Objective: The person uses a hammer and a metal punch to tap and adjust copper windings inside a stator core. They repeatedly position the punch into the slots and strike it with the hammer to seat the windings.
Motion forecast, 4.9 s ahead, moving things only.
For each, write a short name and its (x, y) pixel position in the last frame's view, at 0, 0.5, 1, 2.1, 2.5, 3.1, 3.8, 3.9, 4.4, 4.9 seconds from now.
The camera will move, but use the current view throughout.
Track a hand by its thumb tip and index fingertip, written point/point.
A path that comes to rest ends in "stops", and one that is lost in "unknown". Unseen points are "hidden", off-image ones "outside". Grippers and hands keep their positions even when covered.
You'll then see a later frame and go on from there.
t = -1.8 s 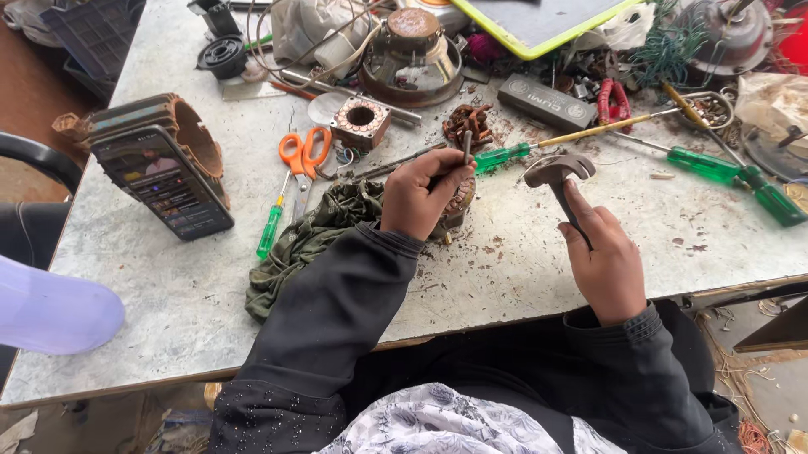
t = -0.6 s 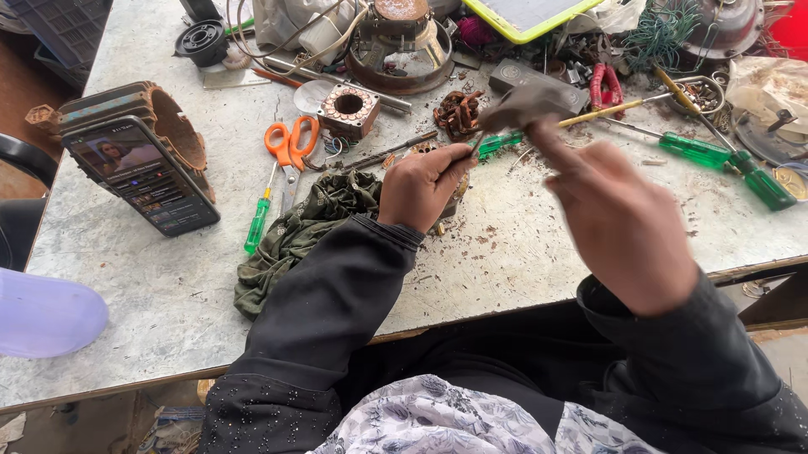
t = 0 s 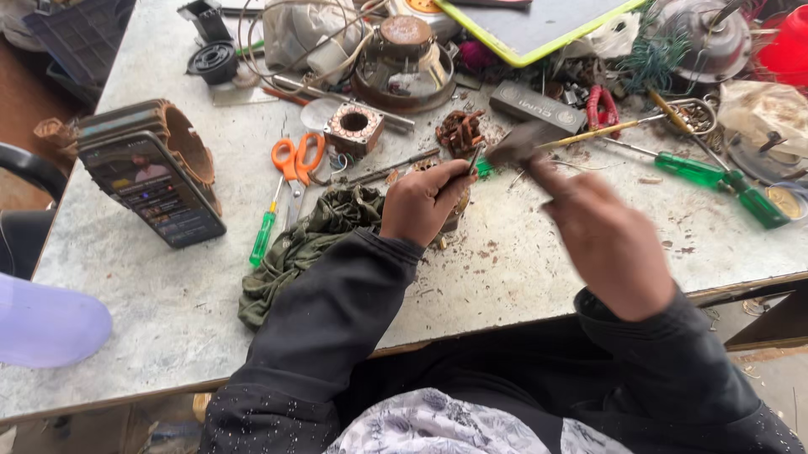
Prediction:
claw hammer with dark handle: (540, 166) (605, 163) (554, 136) (723, 121) (711, 108) (563, 209) (553, 212) (554, 213) (639, 134) (529, 183)
thin metal punch: (473, 161) (476, 156) (484, 153) (483, 160) (483, 160) (480, 158) (485, 156) (485, 156) (491, 166) (488, 165)
right hand: (547, 206)/(536, 155) (602, 203)/(618, 145) (564, 191)/(564, 130) (620, 171)/(631, 100) (635, 163)/(644, 104) (561, 231)/(568, 189) (554, 239)/(556, 194) (555, 240)/(558, 196) (595, 185)/(604, 142) (556, 221)/(544, 181)

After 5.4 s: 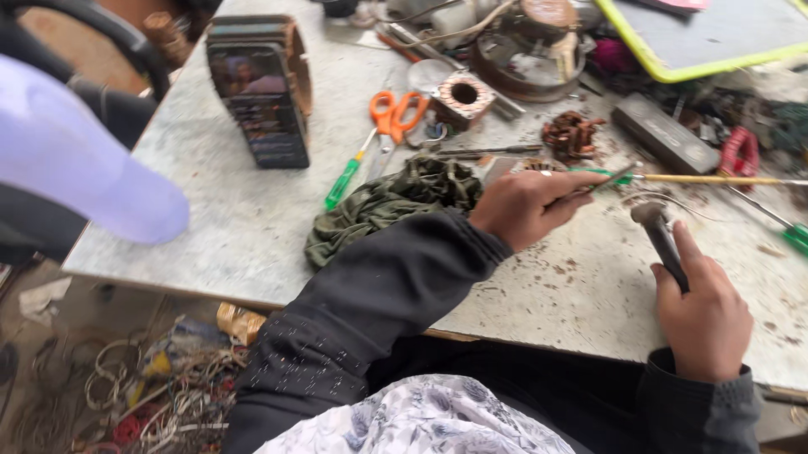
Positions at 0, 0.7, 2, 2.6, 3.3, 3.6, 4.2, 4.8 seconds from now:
claw hammer with dark handle: (665, 247) (655, 252) (642, 239) (646, 244) (664, 273) stops
thin metal punch: (600, 185) (638, 162) (563, 252) (511, 197) (478, 192) (481, 193) (569, 194) (561, 184)
round slotted stator core: (540, 184) (540, 184) (540, 184) (540, 184) (540, 184) (540, 210) (548, 200) (551, 195)
left hand: (584, 206)/(597, 181) (622, 202)/(594, 191) (532, 260)/(529, 261) (498, 216)/(509, 213) (469, 221)/(479, 211) (474, 223)/(483, 212) (563, 216)/(570, 203) (553, 208)/(561, 201)
right hand: (655, 260)/(679, 221) (646, 265)/(663, 231) (641, 260)/(657, 236) (643, 266)/(658, 237) (550, 259)/(567, 211) (535, 254)/(548, 221) (544, 243)/(571, 205) (550, 253)/(578, 204)

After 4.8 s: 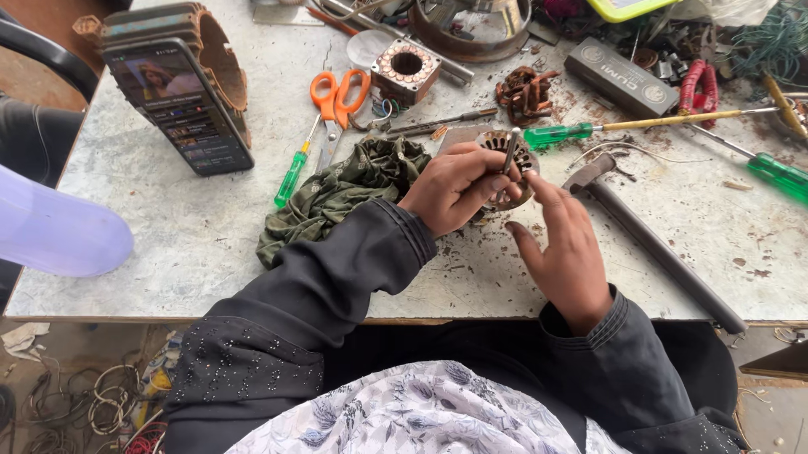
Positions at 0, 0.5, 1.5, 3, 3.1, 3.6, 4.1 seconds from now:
claw hammer with dark handle: (634, 226) (609, 214) (709, 234) (560, 236) (558, 234) (596, 236) (674, 232)
thin metal punch: (510, 154) (510, 177) (523, 170) (514, 165) (513, 164) (521, 171) (522, 169)
right hand: (512, 227)/(533, 173) (613, 230)/(637, 213) (678, 295)/(719, 239) (560, 274)/(566, 220) (560, 272)/(567, 219) (593, 279)/(606, 224) (665, 311)/(680, 250)

